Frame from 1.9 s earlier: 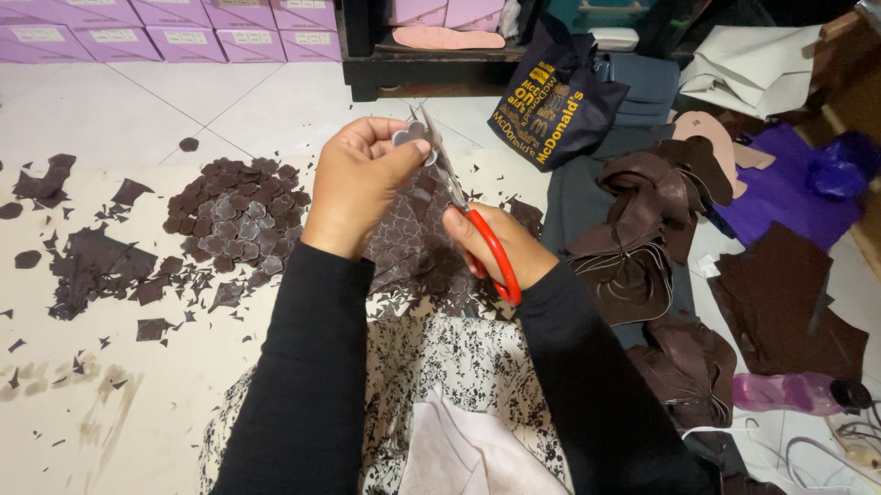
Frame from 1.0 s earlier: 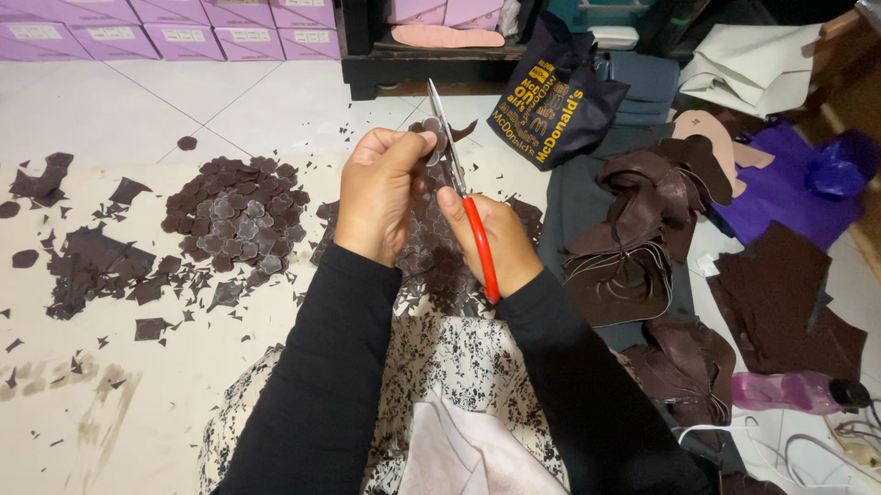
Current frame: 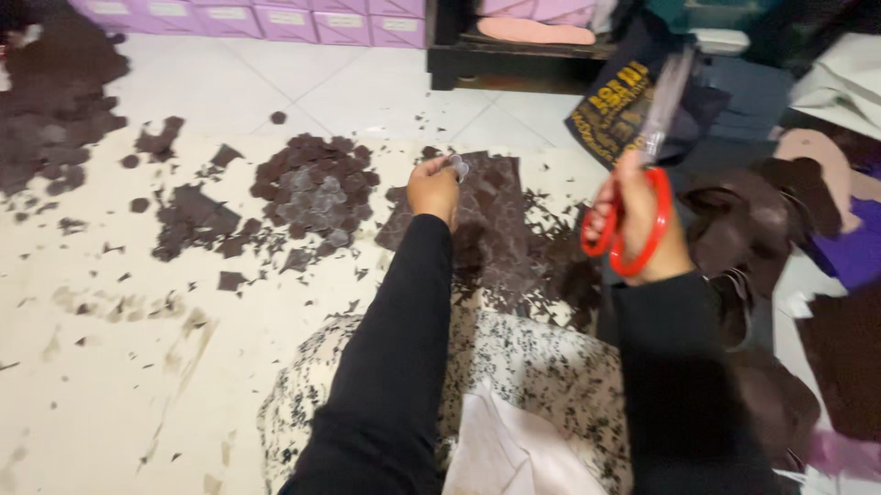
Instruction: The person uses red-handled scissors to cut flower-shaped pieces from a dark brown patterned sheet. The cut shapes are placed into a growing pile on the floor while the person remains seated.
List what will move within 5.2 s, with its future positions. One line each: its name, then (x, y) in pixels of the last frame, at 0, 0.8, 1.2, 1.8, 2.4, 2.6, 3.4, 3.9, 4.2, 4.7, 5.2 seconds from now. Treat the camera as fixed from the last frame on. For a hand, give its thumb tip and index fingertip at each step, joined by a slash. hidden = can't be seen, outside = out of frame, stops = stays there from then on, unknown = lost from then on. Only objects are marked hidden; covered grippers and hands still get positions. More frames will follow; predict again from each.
red-handled scissors: (644, 172) (624, 212) (690, 245) (654, 266) (650, 216) (646, 200) (604, 175) (576, 205) (571, 207) stops
brown strip with flower outlines: hidden hidden hidden hidden (529, 229) (517, 144) (539, 186) (523, 178) (521, 185) (522, 192) (527, 193)
left hand: (454, 147)/(447, 135) (429, 218)/(410, 200) (466, 290)/(460, 270) (513, 308)/(519, 303) (509, 194)/(500, 185) (500, 122)/(508, 117) (544, 164)/(549, 137) (539, 147)/(547, 144) (543, 148)/(550, 151) (539, 139)/(546, 149) (541, 138)/(549, 148)
right hand: (637, 156)/(614, 197) (570, 219)/(573, 242) (631, 259)/(617, 294) (589, 281)/(598, 308) (608, 217)/(607, 237) (604, 196)/(593, 220) (541, 205)/(566, 201) (538, 226)/(548, 231) (545, 220)/(544, 235) (543, 216)/(540, 236) (555, 202)/(544, 238)

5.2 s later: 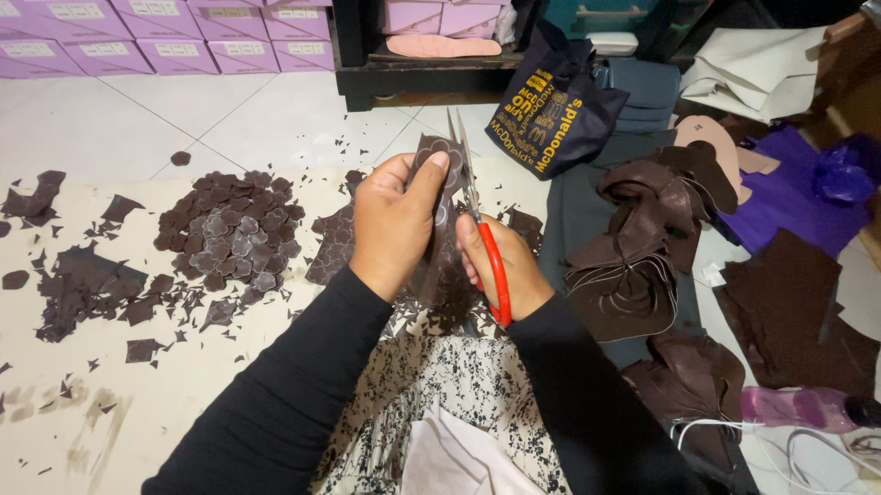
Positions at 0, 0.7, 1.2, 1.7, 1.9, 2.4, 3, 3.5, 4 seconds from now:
brown strip with flower outlines: (436, 213) (430, 211) (402, 194) (374, 177) (375, 177) (372, 180) (369, 171) (362, 157) (358, 147)
left hand: (439, 158)/(450, 167) (438, 158)/(447, 166) (457, 181)/(480, 245) (419, 159)/(426, 162) (427, 165)/(433, 169) (437, 164)/(436, 159) (434, 160)/(435, 159) (430, 156)/(434, 154) (425, 155)/(429, 152)
right hand: (466, 218)/(463, 253) (478, 223)/(492, 257) (464, 225)/(498, 236) (454, 225)/(462, 264) (457, 225)/(459, 260) (465, 221)/(465, 258) (466, 222)/(473, 257) (472, 226)/(488, 263) (466, 230)/(486, 265)

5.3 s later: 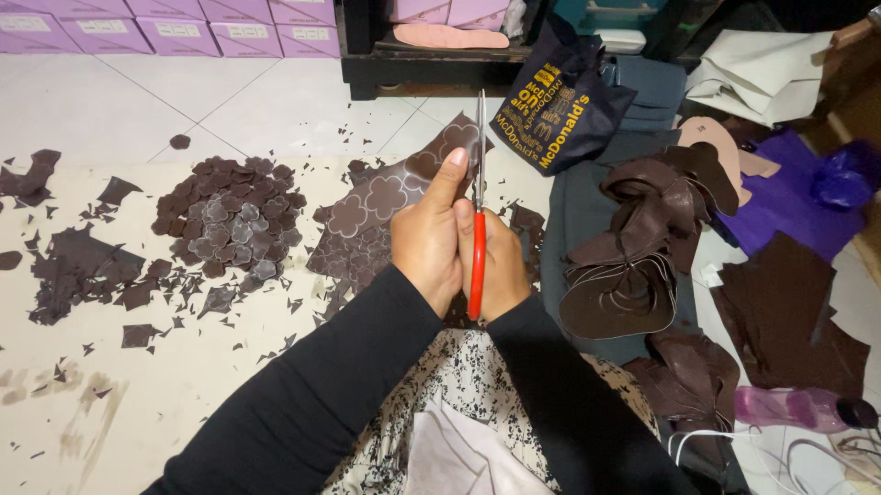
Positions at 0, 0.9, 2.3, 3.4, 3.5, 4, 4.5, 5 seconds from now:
brown strip with flower outlines: (403, 184) (365, 148) (369, 140) (380, 96) (380, 99) (392, 89) (399, 100) (397, 93)
left hand: (451, 158)/(465, 182) (426, 140)/(432, 140) (438, 145)/(440, 141) (421, 131)/(421, 125) (427, 133)/(427, 125) (436, 141)/(437, 128) (446, 151)/(445, 135) (442, 147)/(438, 132)
right hand: (463, 206)/(456, 239) (476, 207)/(475, 246) (474, 210)/(473, 249) (465, 218)/(479, 258) (469, 219)/(481, 258) (473, 214)/(483, 253) (475, 218)/(480, 251) (476, 218)/(487, 251)

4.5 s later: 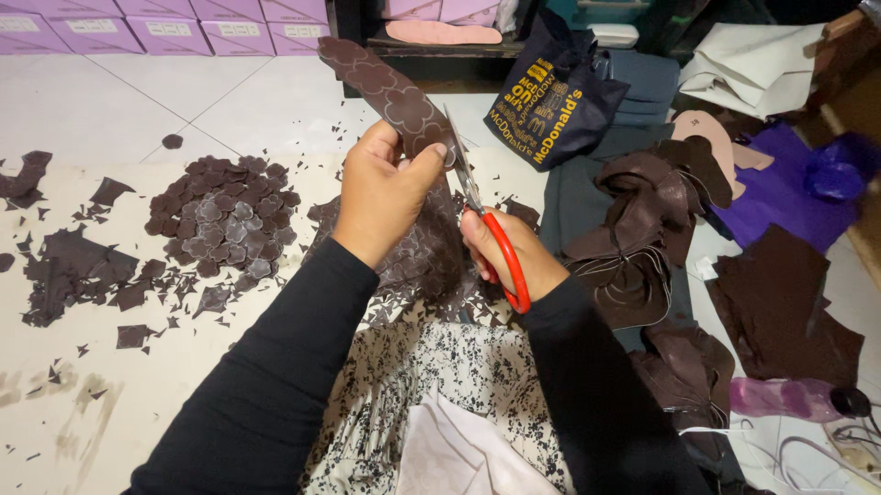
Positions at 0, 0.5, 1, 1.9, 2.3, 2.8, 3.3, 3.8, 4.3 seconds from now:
red-handled scissors: (480, 209) (484, 210) (505, 135) (499, 191) (523, 207) (526, 153) (459, 183) (447, 201) (449, 210)
brown strip with flower outlines: (391, 96) (389, 89) outside (399, 53) (425, 60) (428, 17) (367, 104) (356, 131) (370, 123)
left hand: (439, 147)/(438, 131) (435, 142)/(431, 128) (458, 51)/(462, 30) (456, 120)/(450, 90) (478, 133)/(471, 105) (490, 79)/(483, 42) (427, 125)/(412, 104) (412, 150)/(397, 134) (398, 142)/(399, 134)
right hand: (470, 214)/(475, 247) (470, 214)/(482, 247) (492, 149)/(492, 187) (490, 205)/(495, 234) (513, 222)/(505, 243) (524, 157)/(507, 202) (455, 183)/(447, 225) (440, 204)/(440, 241) (439, 210)/(450, 251)

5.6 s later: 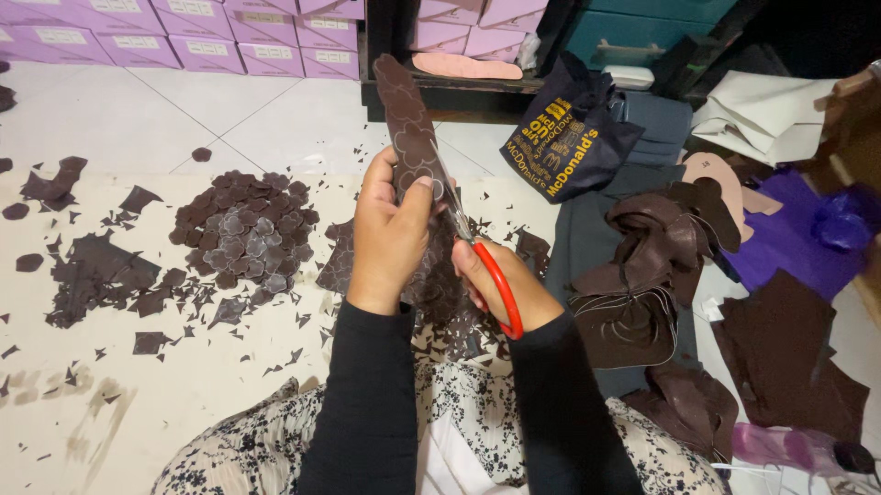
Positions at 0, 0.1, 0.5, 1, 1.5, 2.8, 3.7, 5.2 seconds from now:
brown strip with flower outlines: (410, 129) (410, 131) (413, 133) (435, 122) (441, 135) (438, 149) (445, 158) (449, 134)
left hand: (425, 179)/(422, 150) (425, 179)/(423, 145) (426, 179)/(424, 142) (431, 163)/(432, 162) (435, 171)/(439, 183) (422, 172)/(425, 179) (430, 180)/(431, 188) (442, 181)/(430, 186)

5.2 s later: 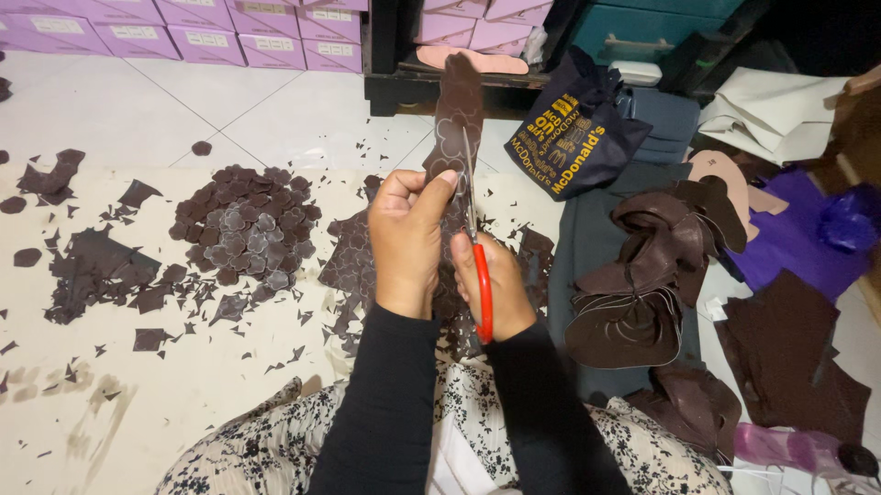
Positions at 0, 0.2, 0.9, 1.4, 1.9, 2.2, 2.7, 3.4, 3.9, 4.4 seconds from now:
brown strip with flower outlines: (456, 129) (455, 128) (444, 139) (442, 142) (453, 137) (464, 159) (457, 175) (448, 173) (459, 179) (455, 176)
left hand: (448, 177)/(435, 182) (447, 175)/(434, 181) (423, 168)/(413, 181) (418, 168)/(408, 179) (422, 168)/(423, 175) (438, 179)/(434, 191) (427, 180)/(426, 191) (419, 168)/(419, 165) (439, 177)/(439, 174) (434, 173)/(434, 171)
right hand: (459, 237)/(458, 267) (457, 236)/(454, 267) (450, 245)/(458, 279) (446, 247)/(456, 281) (446, 243)/(448, 271) (465, 245)/(466, 275) (462, 248)/(474, 283) (450, 248)/(461, 282) (460, 244)/(459, 273) (456, 243)/(459, 274)

